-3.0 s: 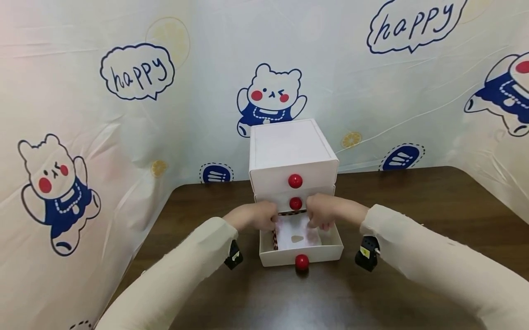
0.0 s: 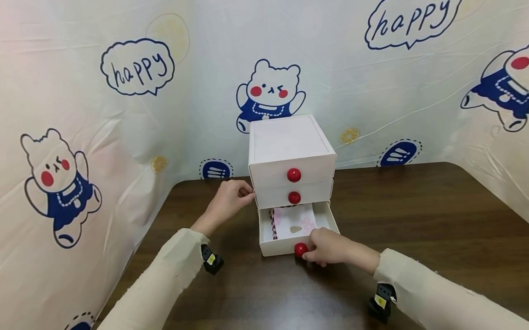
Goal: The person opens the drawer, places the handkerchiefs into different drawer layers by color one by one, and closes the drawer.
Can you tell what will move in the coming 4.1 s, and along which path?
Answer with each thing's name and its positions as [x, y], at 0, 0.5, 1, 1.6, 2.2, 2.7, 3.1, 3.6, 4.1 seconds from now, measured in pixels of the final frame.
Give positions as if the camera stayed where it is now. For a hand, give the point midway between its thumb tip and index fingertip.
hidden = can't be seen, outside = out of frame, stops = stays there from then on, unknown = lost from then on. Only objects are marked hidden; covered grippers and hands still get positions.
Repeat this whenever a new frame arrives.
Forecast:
white drawer with red knob: [300, 240] [298, 234] [296, 230] [296, 225] [295, 222] [295, 218] [295, 215] stops
right hand: [302, 261] [299, 254] [298, 247] [297, 240] [296, 235] [295, 230] [294, 228] stops

